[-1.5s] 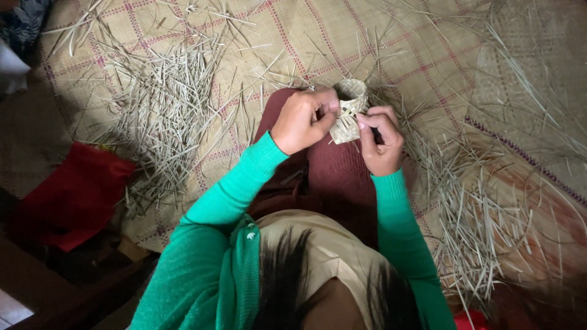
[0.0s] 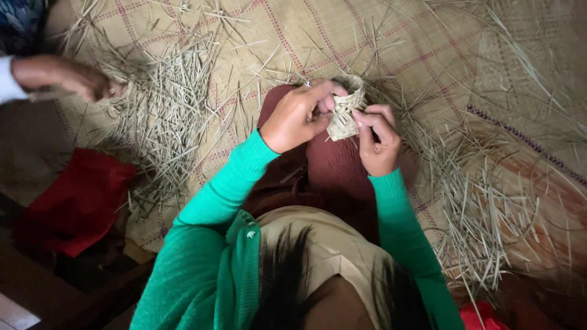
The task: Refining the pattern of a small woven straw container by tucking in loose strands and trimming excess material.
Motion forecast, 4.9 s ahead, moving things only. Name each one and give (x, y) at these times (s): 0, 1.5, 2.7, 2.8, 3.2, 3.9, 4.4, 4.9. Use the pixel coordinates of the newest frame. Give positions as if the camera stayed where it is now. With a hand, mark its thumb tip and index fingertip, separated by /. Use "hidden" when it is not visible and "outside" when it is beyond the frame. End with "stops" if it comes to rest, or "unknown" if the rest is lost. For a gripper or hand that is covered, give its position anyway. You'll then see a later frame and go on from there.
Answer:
small woven straw container: (346, 106) (343, 111) (341, 113) (340, 112) (335, 107) (333, 108) (334, 105) (331, 87)
dark-handled awl: (372, 131) hidden hidden hidden hidden (372, 127) (366, 122) (399, 115)
left hand: (333, 119)/(336, 103) (335, 113)/(335, 107) (331, 117)/(333, 109) (330, 115)/(332, 109) (335, 116)/(330, 101) (327, 120)/(327, 103) (334, 112)/(331, 112) (319, 90)/(320, 81)
right hand: (359, 118)/(352, 114) (366, 125)/(349, 113) (362, 127)/(346, 113) (361, 128)/(345, 113) (369, 128)/(347, 111) (343, 121)/(350, 116) (343, 116)/(347, 118) (390, 112)/(380, 121)

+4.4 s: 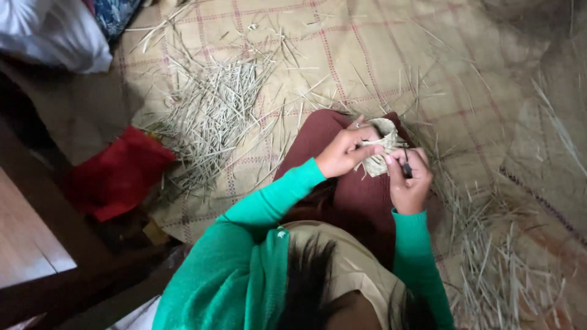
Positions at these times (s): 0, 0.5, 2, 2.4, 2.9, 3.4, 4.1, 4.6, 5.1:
small woven straw container: (381, 145) (382, 128) (386, 142) (383, 142) (384, 144) (382, 147) (388, 141) (386, 132) (382, 138)
dark-handled awl: (406, 166) (436, 168) hidden hidden hidden hidden (403, 162) (398, 162) (393, 162)
left hand: (381, 150)/(376, 150) (371, 129)/(374, 121) (381, 140)/(376, 145) (379, 142)/(375, 144) (374, 137)/(373, 144) (374, 140)/(375, 149) (380, 150)/(392, 127) (390, 159)/(389, 160) (364, 141)/(367, 135)
right hand: (386, 155)/(389, 158) (428, 163)/(417, 168) (408, 163)/(394, 149) (400, 159)/(387, 147) (401, 155)/(393, 147) (395, 155)/(389, 151) (399, 153)/(396, 150) (393, 155)/(389, 158) (390, 154)/(385, 154)

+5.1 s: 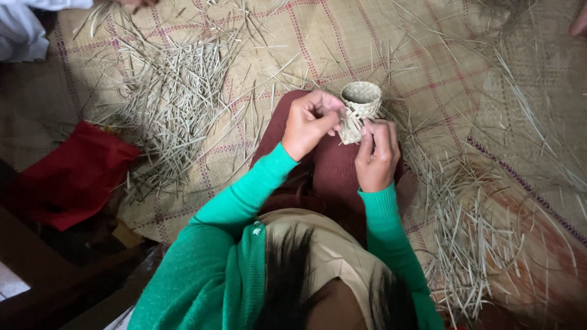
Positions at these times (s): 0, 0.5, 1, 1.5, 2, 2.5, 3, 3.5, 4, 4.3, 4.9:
dark-handled awl: (371, 135) (374, 136) (377, 137) (378, 138) (374, 147) (379, 147) (384, 146) (384, 147) (387, 149) hidden hidden
left hand: (339, 115)/(341, 108) (342, 120)/(345, 112) (345, 118)/(343, 116) (345, 115)/(348, 114) (347, 115)/(346, 108) (346, 114)/(347, 103) (353, 120)/(360, 100) (358, 120)/(364, 103) (359, 119)/(360, 116) (353, 118)/(351, 117) (355, 111)/(351, 110)
right hand: (366, 127)/(362, 127) (366, 124)/(364, 124) (368, 125)/(366, 124) (367, 125)/(366, 125) (363, 132)/(360, 133) (366, 131)/(359, 128) (377, 132)/(370, 127) (375, 133)/(370, 126) (379, 133)/(371, 123) (380, 138)/(371, 121) (376, 142)/(366, 124)

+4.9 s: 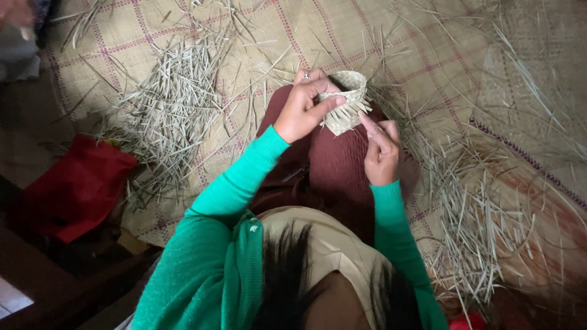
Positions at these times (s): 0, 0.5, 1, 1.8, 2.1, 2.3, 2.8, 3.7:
small woven straw container: (344, 102) (346, 103) (345, 103) (336, 109) (334, 110) (335, 112) (332, 112) (343, 100)
left hand: (345, 101)/(341, 100) (341, 102)/(339, 99) (342, 99)/(338, 106) (341, 100)/(338, 107) (339, 101)/(335, 110) (335, 112)/(332, 114) (330, 109)/(329, 113) (332, 102)/(338, 104)
right hand: (370, 131)/(359, 114) (383, 136)/(381, 132) (364, 114)/(366, 117) (364, 124)/(350, 109) (362, 124)/(348, 111) (363, 126)/(346, 116) (350, 120)/(341, 113) (361, 112)/(355, 110)

